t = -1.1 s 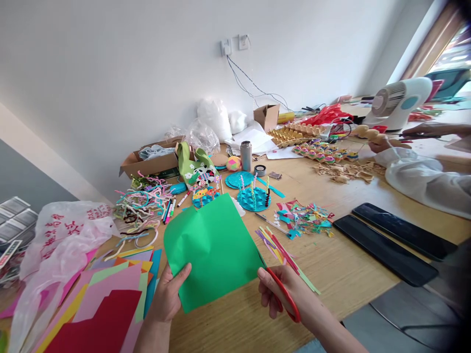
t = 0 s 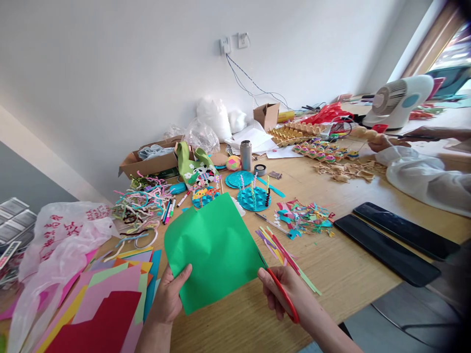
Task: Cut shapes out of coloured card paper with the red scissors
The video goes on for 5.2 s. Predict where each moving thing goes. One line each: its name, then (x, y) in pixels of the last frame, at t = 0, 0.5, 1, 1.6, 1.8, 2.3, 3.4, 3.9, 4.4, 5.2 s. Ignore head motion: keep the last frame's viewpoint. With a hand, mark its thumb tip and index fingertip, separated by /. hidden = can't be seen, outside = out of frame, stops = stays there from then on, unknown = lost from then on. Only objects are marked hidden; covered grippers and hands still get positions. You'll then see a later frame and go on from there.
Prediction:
right hand: (251, 270)/(268, 294) (251, 271)/(271, 294) (255, 268)/(267, 295) (255, 268)/(263, 292) (256, 269)/(264, 295) (256, 273)/(263, 292) (251, 276)/(272, 288) (260, 270)/(261, 293) (260, 275)/(261, 292) (259, 268)/(262, 291)

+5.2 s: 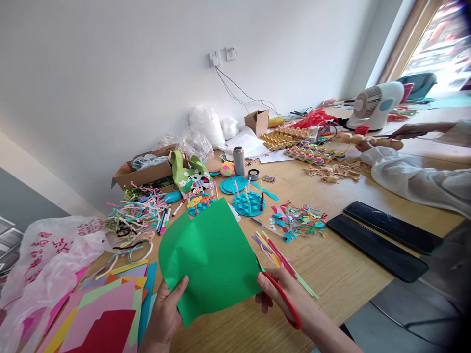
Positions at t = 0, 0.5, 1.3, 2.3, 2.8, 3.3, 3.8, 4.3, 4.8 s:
red scissors: (275, 287) (274, 289) (273, 289) (265, 287) stops
right hand: (254, 275)/(259, 299) (251, 280)/(260, 296) (248, 280)/(262, 297) (242, 272)/(258, 291) (243, 273)/(261, 292) (242, 273)/(259, 292) (242, 272)/(260, 290) stops

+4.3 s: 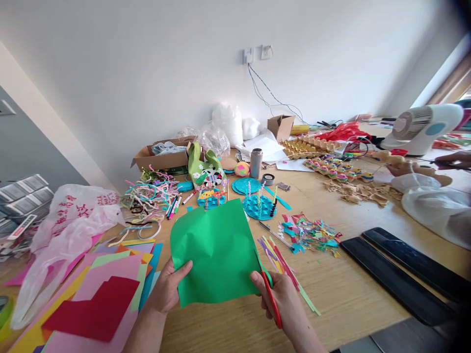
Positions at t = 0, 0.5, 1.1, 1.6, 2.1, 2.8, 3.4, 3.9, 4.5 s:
green card sheet: (216, 253) (215, 253) (215, 255) (216, 256) (219, 258) (218, 258) (219, 258) (220, 260) (216, 265)
left hand: (190, 261)/(188, 240) (191, 261)/(188, 239) (192, 262)/(192, 244) (192, 263)/(194, 247) (193, 264)/(195, 250) (194, 264)/(196, 251) (194, 264)/(196, 250) (194, 265)/(196, 251) (157, 263)/(187, 245)

